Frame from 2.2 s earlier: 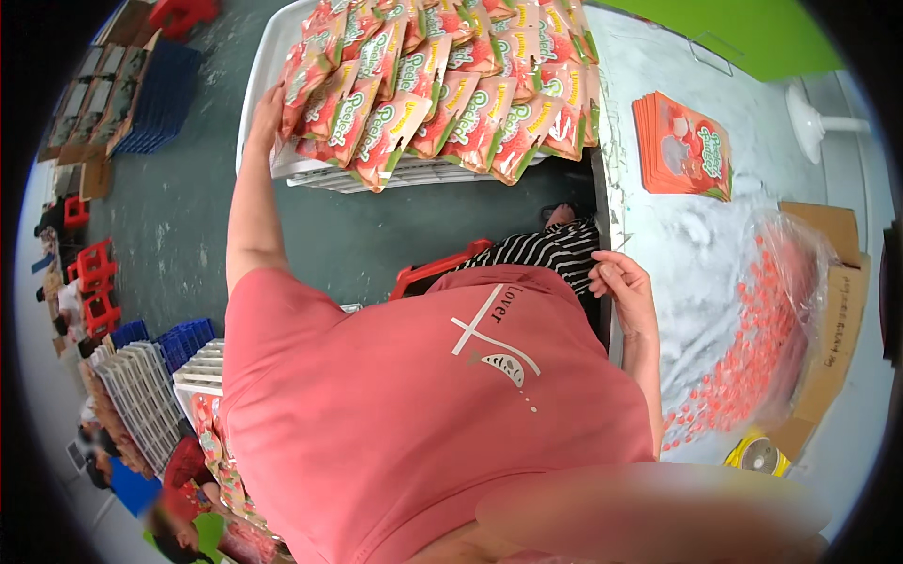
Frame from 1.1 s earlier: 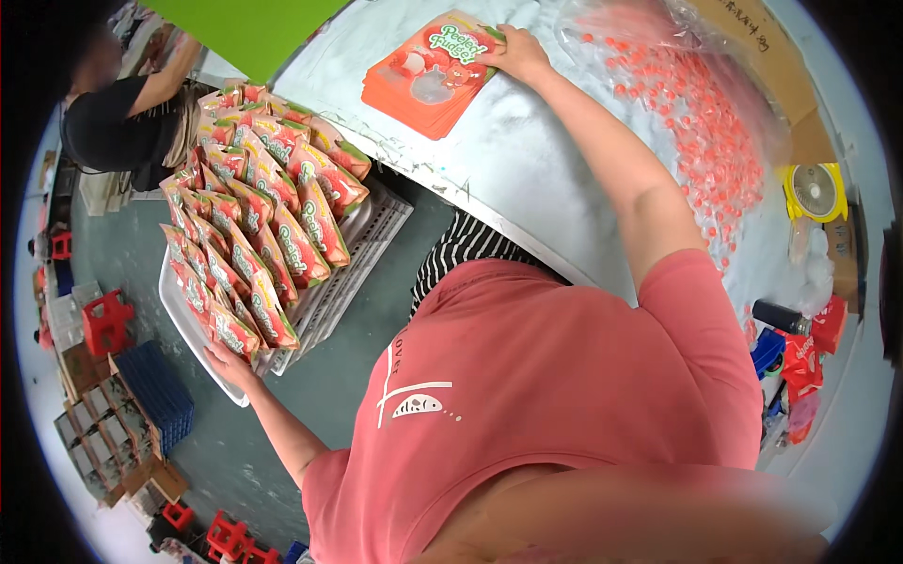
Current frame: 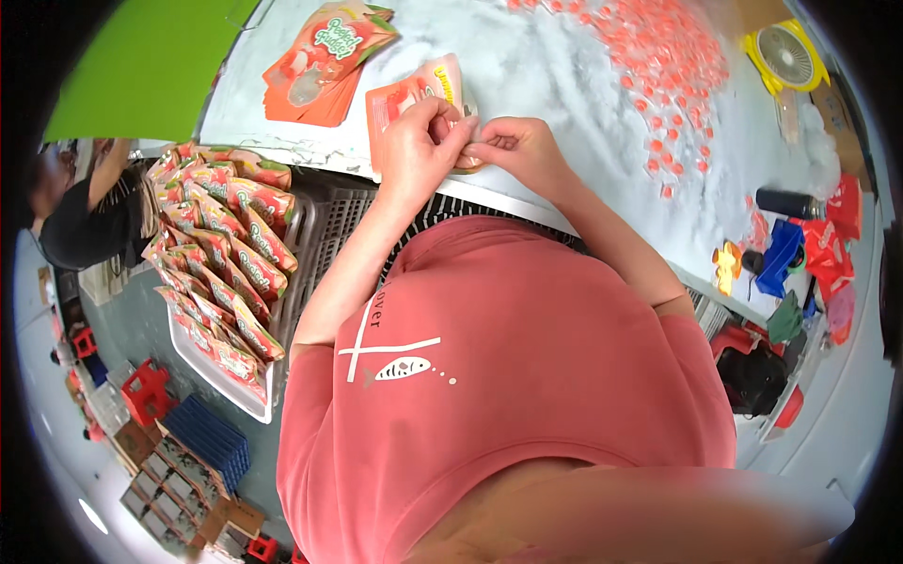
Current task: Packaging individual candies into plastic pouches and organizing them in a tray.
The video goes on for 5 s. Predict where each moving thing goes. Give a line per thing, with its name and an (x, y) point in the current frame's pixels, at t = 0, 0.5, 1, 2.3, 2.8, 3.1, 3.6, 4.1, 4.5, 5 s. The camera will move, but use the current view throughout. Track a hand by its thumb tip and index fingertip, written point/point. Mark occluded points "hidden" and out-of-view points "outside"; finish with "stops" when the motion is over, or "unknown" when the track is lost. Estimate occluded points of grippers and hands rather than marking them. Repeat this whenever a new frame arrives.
orange peach candy pouch: (416, 113) (425, 107) (439, 120) (484, 114) (508, 120) (517, 147) (511, 194) (522, 211) (530, 216) (549, 213)
left hand: (467, 124)/(451, 121) (468, 139)/(466, 146) (497, 146)/(490, 150) (531, 172)/(528, 180) (553, 196)/(550, 204) (544, 195)/(550, 176) (510, 222)/(524, 171) (504, 208)/(521, 189) (521, 236)/(550, 210) (514, 200)/(529, 196)
right hand: (473, 147)/(475, 149) (491, 129)/(492, 126) (497, 155)/(489, 138) (517, 156)/(507, 141) (526, 141)/(513, 130) (522, 152)/(508, 144) (524, 210)/(494, 162) (519, 215)/(508, 208) (522, 236)/(523, 223) (589, 237)/(571, 230)

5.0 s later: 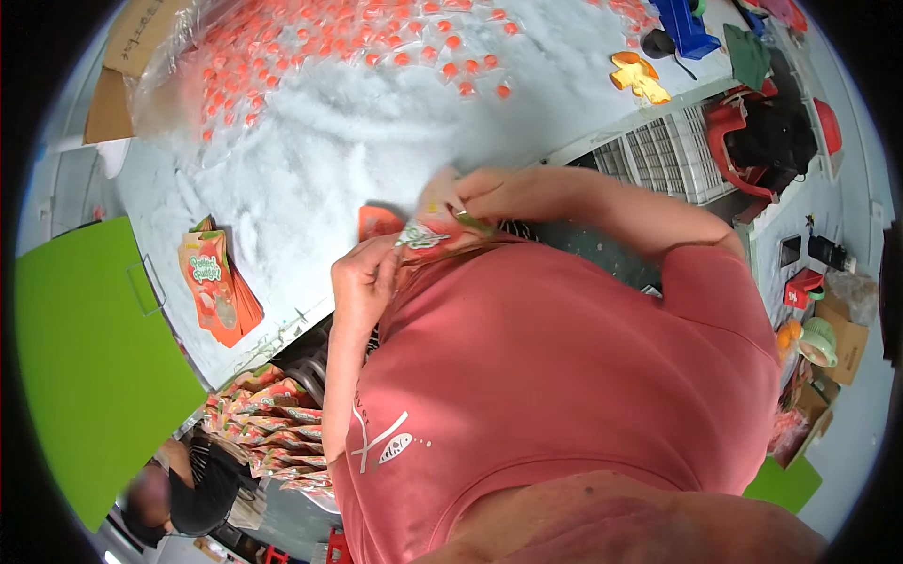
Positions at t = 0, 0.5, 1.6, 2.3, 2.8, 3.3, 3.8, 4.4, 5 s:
orange peach candy pouch: (426, 228) (347, 256) (321, 317) (354, 305) (355, 308) (356, 305) (359, 304) (355, 310) (365, 300)
wrapped red candy: hidden hidden (291, 198) (271, 219) stops
wrapped red candy: hidden hidden (303, 181) (281, 202) stops
left hand: (392, 251)/(398, 237) (325, 284)/(322, 275) (310, 341)/(306, 339) (337, 330)/(335, 326) (339, 328)/(336, 325) (340, 328)/(337, 325) stops
right hand: (462, 220)/(450, 226) (484, 73)/(475, 47) (325, 161)/(307, 151) (429, 91)/(411, 73) (472, 69)/(454, 63) (467, 84)/(446, 74) (439, 101)/(418, 92) (434, 76)/(420, 58) (372, 204)/(342, 177)

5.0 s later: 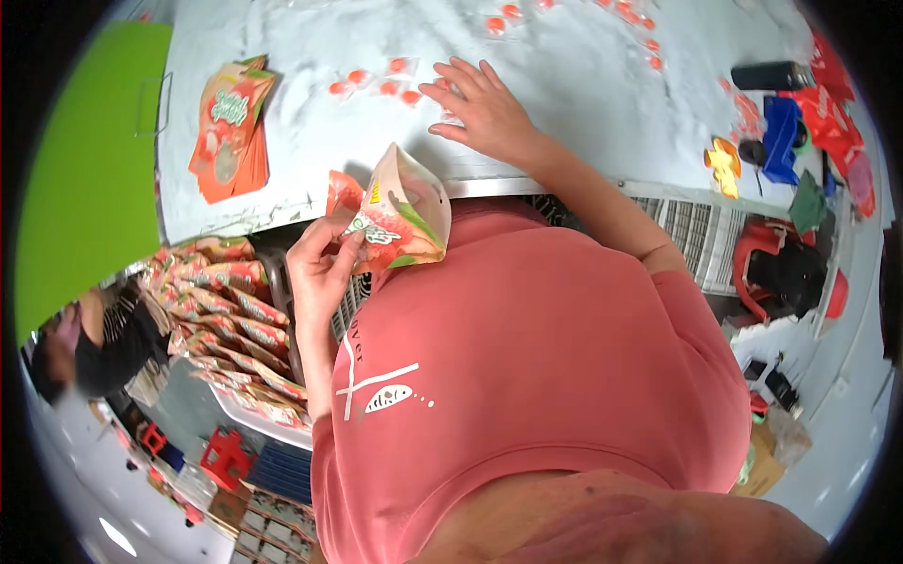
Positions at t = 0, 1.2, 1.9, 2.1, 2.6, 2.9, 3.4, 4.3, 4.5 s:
orange peach candy pouch: (389, 217) (372, 245) (375, 244) (389, 238) (394, 230) stops
wrapped red candy: hidden hidden hidden hidden hidden (520, 71) (531, 101) stops
left hand: (356, 236)/(354, 231) (344, 259)/(345, 255) (350, 263)/(353, 255) (360, 257)/(361, 253) (367, 251)/(366, 245) (364, 252)/(365, 246) (368, 245)/(369, 239) stops
right hand: (439, 128)/(428, 88) (442, 73)/(427, 61) (387, 85)/(376, 72) (342, 92)/(335, 73) (488, 7)/outside (516, 48)/(511, 23) (588, 68)/(577, 52) (576, 77)/(557, 56) (608, 63)/(594, 42)

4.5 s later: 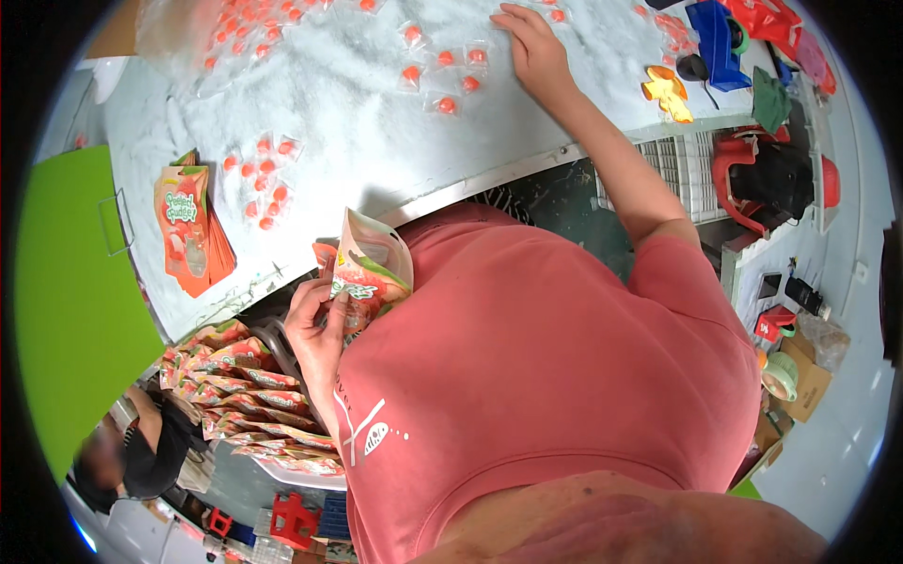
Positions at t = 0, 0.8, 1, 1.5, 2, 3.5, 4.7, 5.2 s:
orange peach candy pouch: (364, 274) (363, 276) (364, 271) (365, 271) (363, 275) (300, 284) (281, 262) (281, 236)
left hand: (343, 294)/(339, 289) (342, 297)/(339, 291) (342, 292)/(339, 288) (343, 293)/(338, 288) (344, 296)/(340, 290) (289, 312)/(280, 305) (274, 296)/(264, 289) (279, 270)/(268, 264)
right hand: (513, 36)/(492, 22) (529, 23)/(519, 10) (546, 36)/(531, 23) (530, 46)/(520, 26) (469, 88)/(458, 44) (333, 169)/(320, 163) (301, 163)/(296, 158) (265, 203)/(267, 189)

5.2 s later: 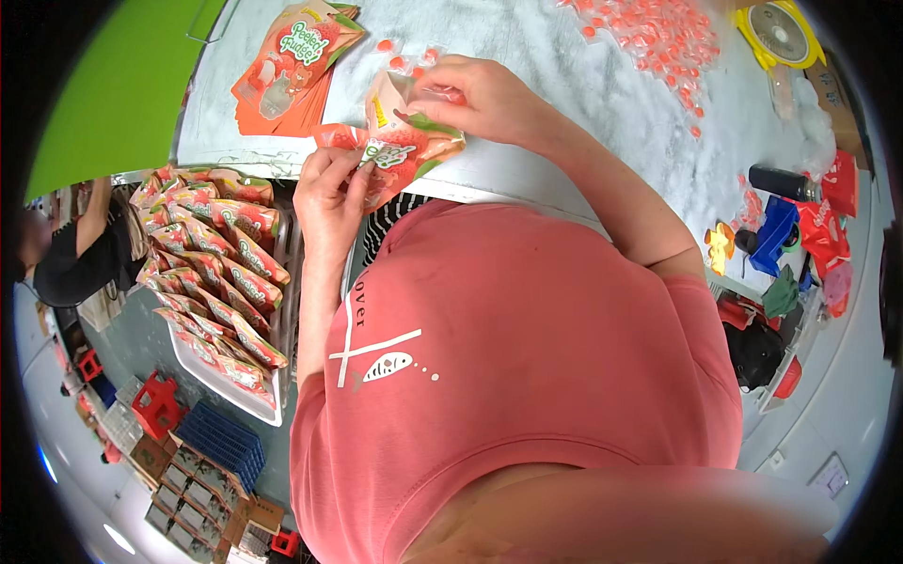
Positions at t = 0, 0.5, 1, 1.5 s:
orange peach candy pouch: (395, 141) (403, 130) (413, 129) (415, 129)
left hand: (367, 168)/(363, 155) (376, 156)/(372, 143) (389, 155)/(387, 142) (393, 154)/(394, 141)
right hand: (421, 104)/(424, 95) (421, 58)/(433, 65) (412, 52)/(422, 62) (436, 49)/(425, 64)

